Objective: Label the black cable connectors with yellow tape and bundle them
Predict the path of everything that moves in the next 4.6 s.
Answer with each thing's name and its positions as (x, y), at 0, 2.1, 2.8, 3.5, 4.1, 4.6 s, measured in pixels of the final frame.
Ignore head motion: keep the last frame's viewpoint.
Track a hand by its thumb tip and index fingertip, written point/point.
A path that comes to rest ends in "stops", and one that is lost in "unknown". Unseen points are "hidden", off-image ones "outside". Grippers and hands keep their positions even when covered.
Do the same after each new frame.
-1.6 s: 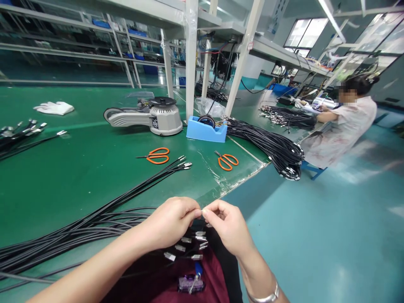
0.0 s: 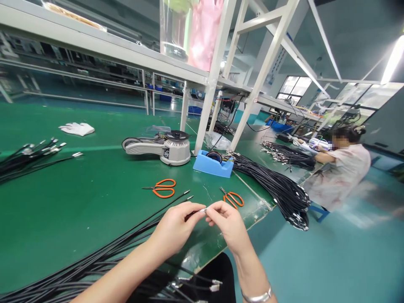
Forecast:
black cable with metal connector: (205, 211) (184, 210) (190, 216) (191, 216) (191, 216) (188, 211)
piece of yellow tape: hidden (198, 192) (191, 226) (191, 224) (191, 223) (188, 214)
left hand: (203, 213)/(207, 213) (180, 218)/(186, 209) (182, 223)/(185, 222) (181, 227)/(188, 227) (180, 228)/(191, 223) (182, 220)/(186, 215)
right hand: (207, 208)/(206, 214) (202, 192)/(199, 192) (189, 259)/(194, 229) (189, 254)/(194, 226) (191, 254)/(193, 226) (199, 242)/(198, 224)

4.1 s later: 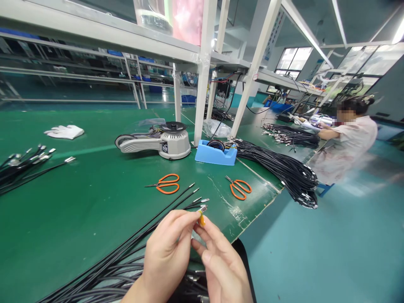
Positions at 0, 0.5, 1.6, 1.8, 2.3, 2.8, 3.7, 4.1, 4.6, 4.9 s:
black cable with metal connector: (201, 211) (196, 206) (200, 211) (200, 213) (200, 215) (201, 216) (203, 217) (204, 240) (221, 232) (228, 247)
piece of yellow tape: (201, 219) (197, 209) (202, 216) (202, 214) (202, 214) (202, 215) (203, 217) (203, 241) (219, 234) (223, 245)
left hand: (190, 226)/(201, 219) (191, 216)/(195, 211) (195, 219)/(199, 216) (194, 221)/(199, 217) (197, 220)/(199, 223) (203, 218)/(200, 226) (204, 222)/(199, 237) (205, 244)/(200, 262) (223, 236)/(220, 245) (232, 251)/(223, 268)
right hand: (206, 251)/(204, 222) (212, 238)/(209, 218) (212, 222)/(209, 221) (204, 220)/(203, 225) (207, 222)/(203, 227) (208, 220)/(205, 226) (208, 222)/(205, 229) (206, 242)/(203, 236) (225, 233)/(231, 241) (231, 251)/(233, 255)

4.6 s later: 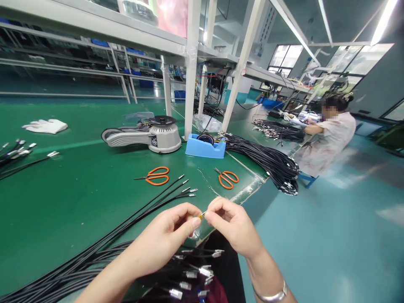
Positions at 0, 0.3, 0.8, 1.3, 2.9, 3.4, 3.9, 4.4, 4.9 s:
black cable with metal connector: (203, 215) (209, 228) (197, 243) (209, 238) hidden hidden hidden hidden hidden
piece of yellow tape: (201, 216) (205, 226) (210, 240) (214, 236) hidden hidden hidden hidden hidden
left hand: (203, 217)/(201, 226) (212, 230)/(204, 245) (184, 249)/(189, 246) (211, 241)/(205, 251) unknown
right hand: (206, 215)/(211, 222) (212, 231)/(214, 235) (218, 240)/(221, 247) (219, 236)/(221, 243) (162, 135)/(149, 131) (166, 128)/(157, 125) (185, 158)/(178, 161) (209, 199)/(204, 197) (193, 195)/(189, 192)

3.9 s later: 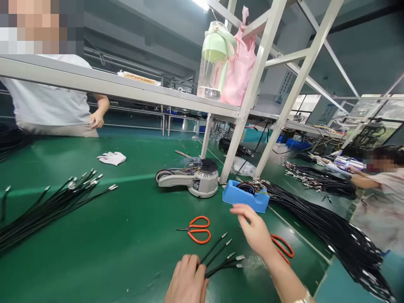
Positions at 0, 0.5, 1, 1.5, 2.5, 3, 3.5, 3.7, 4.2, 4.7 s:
black cable with metal connector: hidden (230, 267) (227, 265) (255, 264) (237, 259) (235, 257) (233, 255) (236, 249) (261, 272) (261, 280)
piece of yellow tape: hidden hidden hidden hidden hidden hidden (208, 173) (238, 204) (272, 287) (265, 285)
left hand: (198, 277)/(204, 278) (215, 274)/(213, 281) (209, 261)/(206, 264) (256, 269)/(260, 261) (231, 266)/(237, 260) unknown
right hand: (240, 214)/(230, 214) (277, 283)/(265, 275) (248, 266)/(243, 260) (259, 266)/(253, 255) (211, 178)/(206, 181) (205, 173)/(203, 174) (210, 172)/(208, 174) (239, 203)/(237, 208) (274, 288)/outside (267, 290)/outside

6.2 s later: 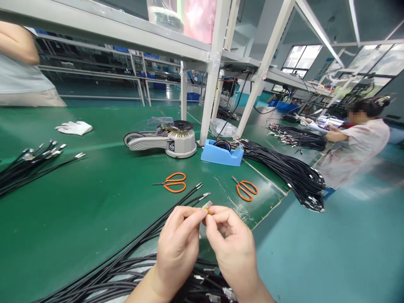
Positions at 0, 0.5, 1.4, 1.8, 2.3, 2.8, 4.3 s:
black cable with metal connector: (206, 207) (205, 206) (207, 206) (207, 205) (210, 215) (218, 218) (231, 231)
piece of yellow tape: (208, 211) (206, 208) (206, 206) (206, 206) (210, 215) (217, 220) (230, 231)
left hand: (196, 221)/(210, 214) (199, 215)/(205, 207) (207, 207)/(205, 218) (206, 209)/(206, 220) (210, 219)/(201, 237) (218, 221)/(212, 235) (221, 236)/(234, 231)
right hand: (208, 219)/(209, 227) (209, 216)/(207, 221) (212, 212)/(209, 221) (213, 211)/(208, 220) (212, 218)/(216, 223) (226, 215)/(220, 215) (234, 232)/(235, 230)

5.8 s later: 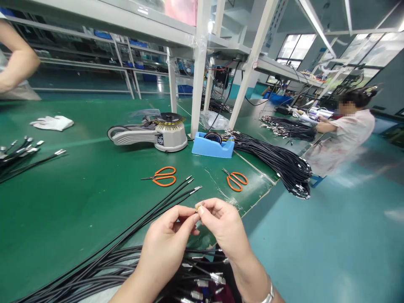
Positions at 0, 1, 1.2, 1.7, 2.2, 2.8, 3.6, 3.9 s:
black cable with metal connector: (197, 210) (204, 220) (207, 224) (209, 228) (211, 230) (212, 233) (207, 215) (203, 213)
piece of yellow tape: (197, 210) (204, 220) (206, 222) (210, 228) (211, 230) (213, 232) (204, 217) (202, 215)
left hand: (199, 216)/(199, 220) (202, 222)/(204, 227) (202, 226)/(205, 233) (199, 229)/(211, 232) (200, 235)/(215, 234) (202, 234)/(215, 237) (204, 219)/(203, 224) (205, 220)/(206, 216)
right hand: (196, 210)/(197, 210) (211, 224)/(206, 223) (213, 226)/(211, 231) (217, 228)/(213, 232) (219, 236)/(216, 238) (220, 237)/(217, 236) (216, 213)/(212, 207) (206, 209)/(208, 210)

